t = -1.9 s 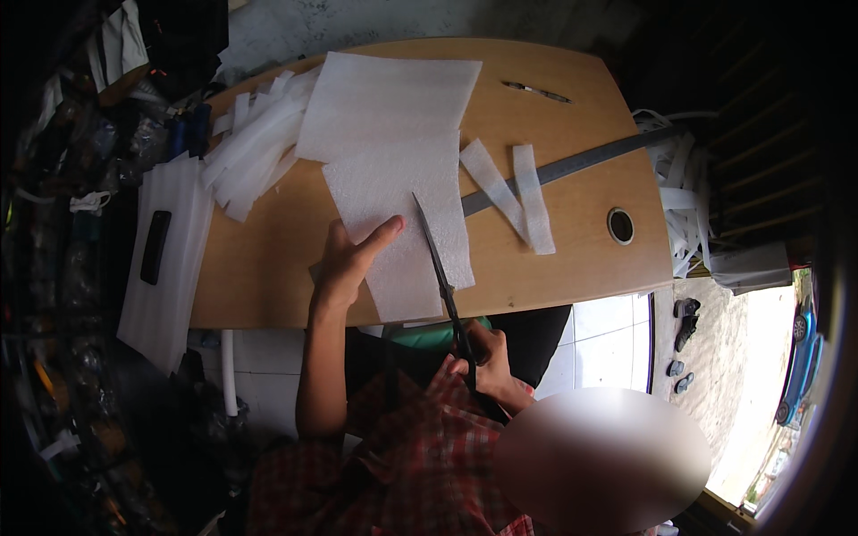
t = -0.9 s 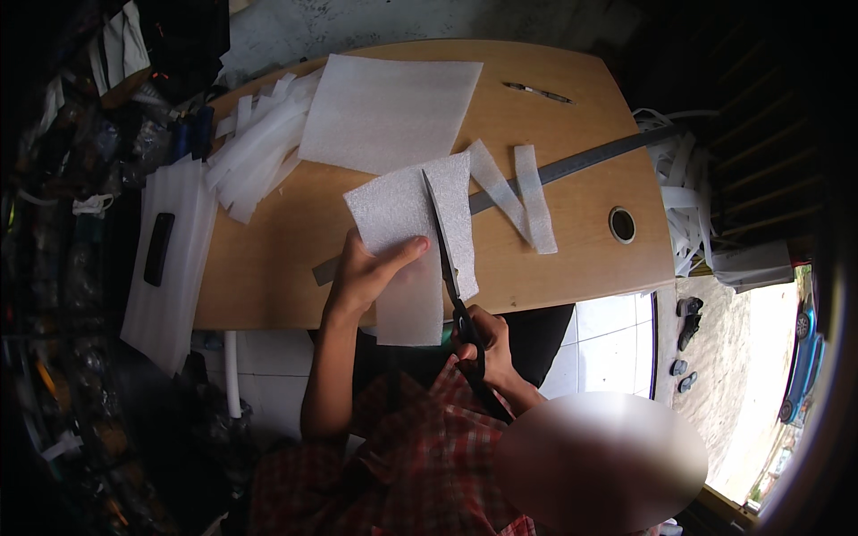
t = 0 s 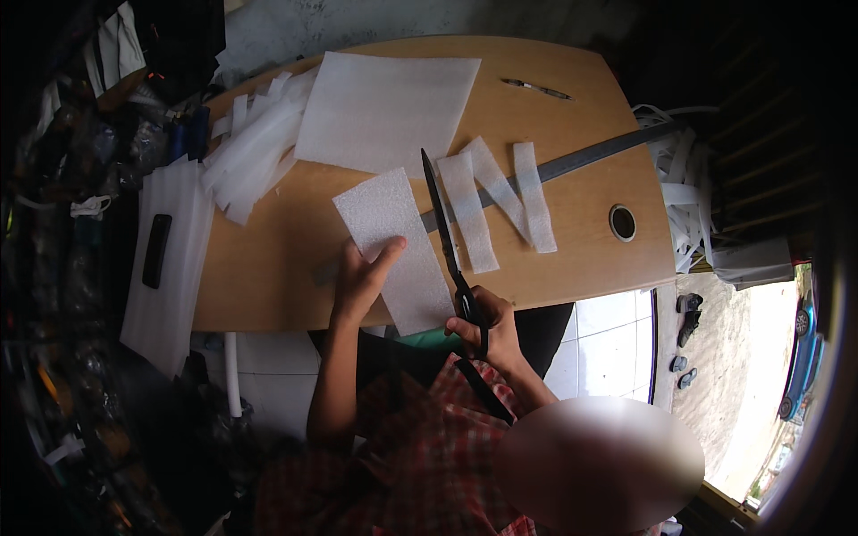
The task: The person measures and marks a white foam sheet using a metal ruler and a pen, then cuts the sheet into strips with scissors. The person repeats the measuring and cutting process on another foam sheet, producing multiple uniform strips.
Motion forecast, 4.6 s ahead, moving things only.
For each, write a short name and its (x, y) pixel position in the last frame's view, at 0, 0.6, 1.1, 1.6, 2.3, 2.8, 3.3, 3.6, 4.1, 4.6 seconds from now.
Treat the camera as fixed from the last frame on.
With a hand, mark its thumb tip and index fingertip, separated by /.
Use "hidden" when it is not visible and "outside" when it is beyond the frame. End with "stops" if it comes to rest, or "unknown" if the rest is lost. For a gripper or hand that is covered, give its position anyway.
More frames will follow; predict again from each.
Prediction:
black scissors: (452, 263) (472, 274) (449, 302) (446, 303) (449, 293) (454, 293) (449, 291) (440, 295) stops
small white foam piece: (398, 248) (364, 180) (398, 172) (397, 173) (411, 187) (423, 206) (417, 217) (406, 229) (411, 236) (403, 249)
left hand: (397, 240)/(393, 237) (362, 212)/(367, 228) (388, 208)/(384, 218) (387, 209)/(382, 220) (402, 213)/(400, 232) (417, 228)/(423, 235) (416, 229)/(413, 248) (389, 213)/(395, 230) (389, 214)/(391, 239) (388, 215)/(397, 220)
right hand: (447, 322)/(462, 315) (473, 349)/(468, 322) (463, 391)/(463, 351) (463, 390)/(463, 353) (452, 376)/(469, 353) (454, 371)/(469, 349) (451, 372)/(463, 349) (450, 383)/(463, 353) (448, 379)/(464, 350) (442, 378)/(459, 350)

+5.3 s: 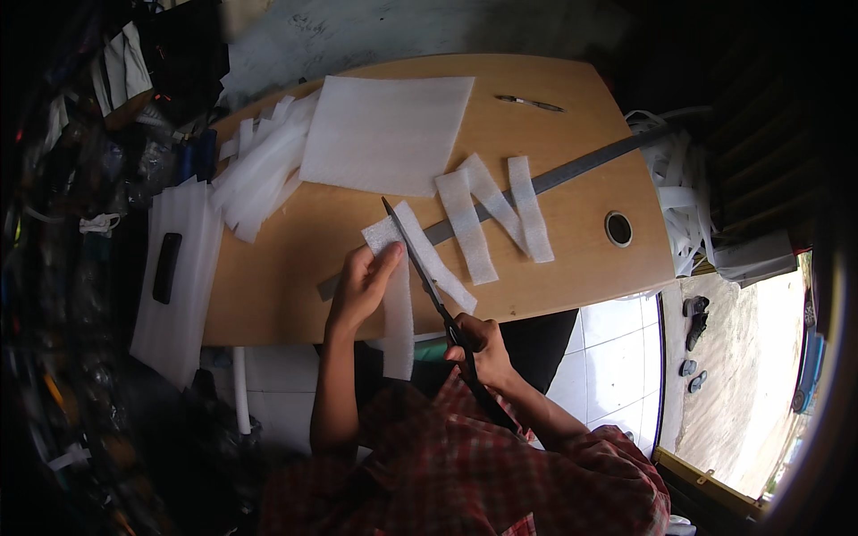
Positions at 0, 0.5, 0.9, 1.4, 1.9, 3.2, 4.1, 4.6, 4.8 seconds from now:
black scissors: (432, 291) (530, 249) (584, 230) (582, 230) (584, 229) (541, 161) (535, 120) stops
small white foam piece: (398, 295) (452, 251) (463, 257) (499, 246) hidden hidden hidden hidden hidden
bunch of white foam strips: (495, 206) (495, 206) (493, 209) (504, 211) (506, 208) (261, 162) hidden hidden hidden
left hand: (396, 247)/(397, 263) (444, 230)/(426, 222) (419, 254)/(485, 223) (469, 244)/(546, 223) (501, 218)/(523, 218) (295, 155)/(280, 135) (333, 180)/(334, 194) stops
right hand: (444, 355)/(457, 345) (534, 304)/(527, 303) (593, 261)/(575, 270) (586, 266)/(572, 273) (592, 265)/(572, 273) (541, 196)/(567, 193) (556, 138)/(554, 118) unknown

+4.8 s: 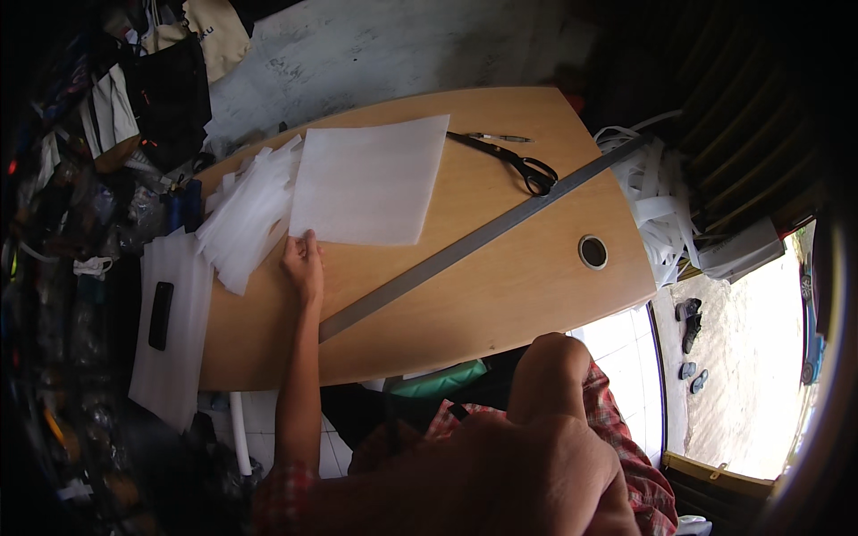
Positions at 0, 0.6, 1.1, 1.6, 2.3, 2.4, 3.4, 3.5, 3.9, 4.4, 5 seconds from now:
pen: (500, 137) (500, 137) (500, 138) (525, 113) (515, 181) (514, 180) (468, 213) (473, 218) (496, 237) (466, 260) (458, 263)
long metal ruler: (491, 232) (491, 232) (491, 232) (491, 232) (491, 232) (491, 232) (479, 239) (482, 238) (503, 255) (487, 272) (481, 271)
large white foam sheet: (369, 182) (368, 181) (364, 189) (362, 196) (363, 206) (362, 206) (395, 192) (399, 193) (417, 202) (382, 228) (370, 232)
left hand: (311, 231)/(311, 246) (312, 232)/(312, 247) (296, 231)/(301, 237) (282, 238)/(279, 233) (276, 246)/(278, 241) (277, 246)/(279, 241) (352, 343)/(333, 320) (364, 347)/(341, 320) (382, 354)/(359, 322) (341, 343)/(337, 317) (354, 334)/(351, 306)
right hand: outside (438, 276)/(404, 286) (522, 145)/(514, 137) (541, 140)/(545, 134) (524, 178)/(534, 157) (523, 177)/(534, 156) (481, 205)/(488, 181) (488, 210)/(494, 185) (509, 238)/(516, 205) (475, 261)/(482, 224) (467, 266)/(475, 230)

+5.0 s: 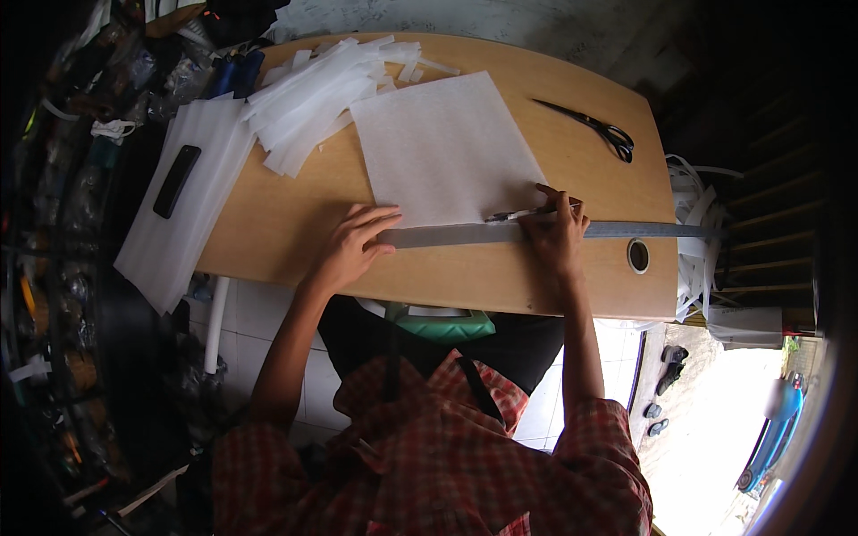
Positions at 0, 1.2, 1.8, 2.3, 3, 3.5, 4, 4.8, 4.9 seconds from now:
pen: (517, 214) (545, 225) (622, 261) (587, 230) (581, 222) (565, 214) (566, 203) (588, 213) (590, 214)
long metal ruler: (531, 232) (554, 227) (567, 228) (589, 225) (593, 227) stops
large white foam sheet: (444, 151) (471, 148) (480, 150) (478, 147) (482, 149) (482, 148) (478, 146) stops
left hand: (392, 249)/(400, 219) (426, 233)/(425, 213) (502, 224)/(508, 211) (513, 228)/(522, 214) (515, 226)/(520, 215) (514, 224)/(516, 213) (513, 222)/(515, 210) (518, 226)/(519, 212) (518, 227)/(518, 213)
right hand: (525, 221)/(544, 190) (556, 215)/(565, 190) (608, 209)/(585, 207) (553, 196)/(556, 209) (546, 198)/(552, 212) (544, 194)/(548, 207) (542, 191)/(547, 205) (551, 193)/(555, 211) (550, 195)/(556, 212)

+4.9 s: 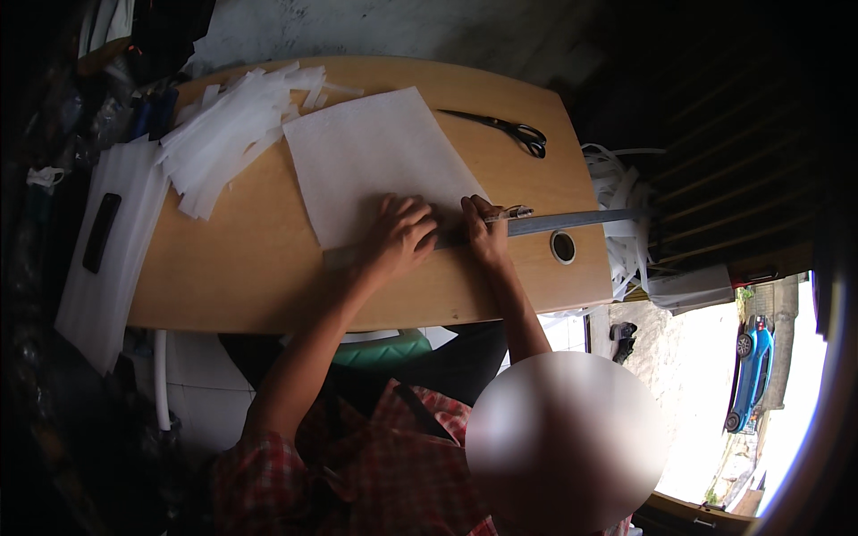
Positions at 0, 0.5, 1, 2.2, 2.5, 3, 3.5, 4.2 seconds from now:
black scissors: (503, 126) (503, 126) (503, 126) (503, 126) (503, 126) (499, 126) (515, 134) (482, 297)
pen: (507, 214) (506, 218) (502, 220) (517, 189) (502, 193) (490, 177) stops
long metal ruler: (513, 226) (515, 227) (514, 226) (491, 228) stops
large white foam sheet: (381, 163) (383, 166) (385, 168) (384, 163) (381, 163) (370, 161) (379, 177) (370, 195)
left hand: (433, 239)/(432, 226) (431, 244)/(431, 237) (426, 241)/(435, 231) (425, 228)/(425, 213) (416, 229)/(415, 219) (391, 227)/(391, 204) (390, 239)/(397, 232) (401, 268)/(412, 282)
right hand: (462, 202)/(470, 218) (462, 204)/(469, 221) (457, 206)/(463, 217) (514, 174)/(515, 166) (513, 176)/(509, 162) (532, 146)/(527, 131) (541, 153)/(543, 149) (524, 375)/(476, 361)

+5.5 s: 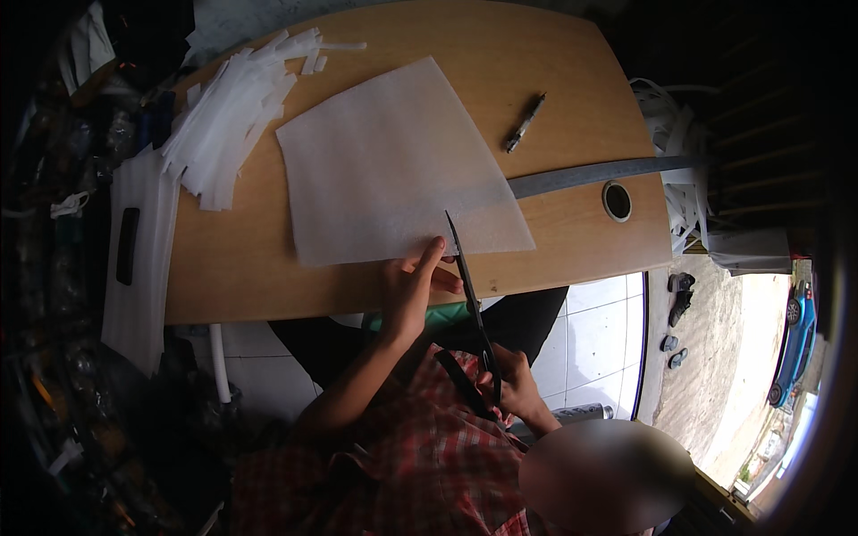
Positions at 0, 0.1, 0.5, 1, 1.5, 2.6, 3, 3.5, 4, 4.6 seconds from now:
black scissors: (475, 308) (474, 308) (475, 311) (478, 293) (477, 298) (463, 304) (480, 285) (480, 286) (482, 282) (485, 272)
large white foam sheet: (394, 172) (391, 171) (390, 181) (411, 184) (408, 191) (386, 199) (410, 202) (414, 204) (399, 197) (405, 197)
left hand: (440, 245)/(447, 256) (442, 246)/(445, 253) (440, 244)/(441, 245) (459, 273)/(453, 276) (448, 276)/(440, 292) (434, 266)/(436, 274) (440, 291)/(437, 286) (447, 298)/(444, 292) (444, 306)/(445, 300) (445, 311)/(439, 294)
right hand: (475, 379)/(483, 370) (478, 382)/(482, 373) (494, 389)/(473, 371) (501, 374)/(473, 353) (495, 371)/(479, 362) (490, 379)/(469, 368) (503, 364)/(471, 348) (480, 355)/(473, 353) (493, 361)/(478, 359) (505, 351)/(476, 345)

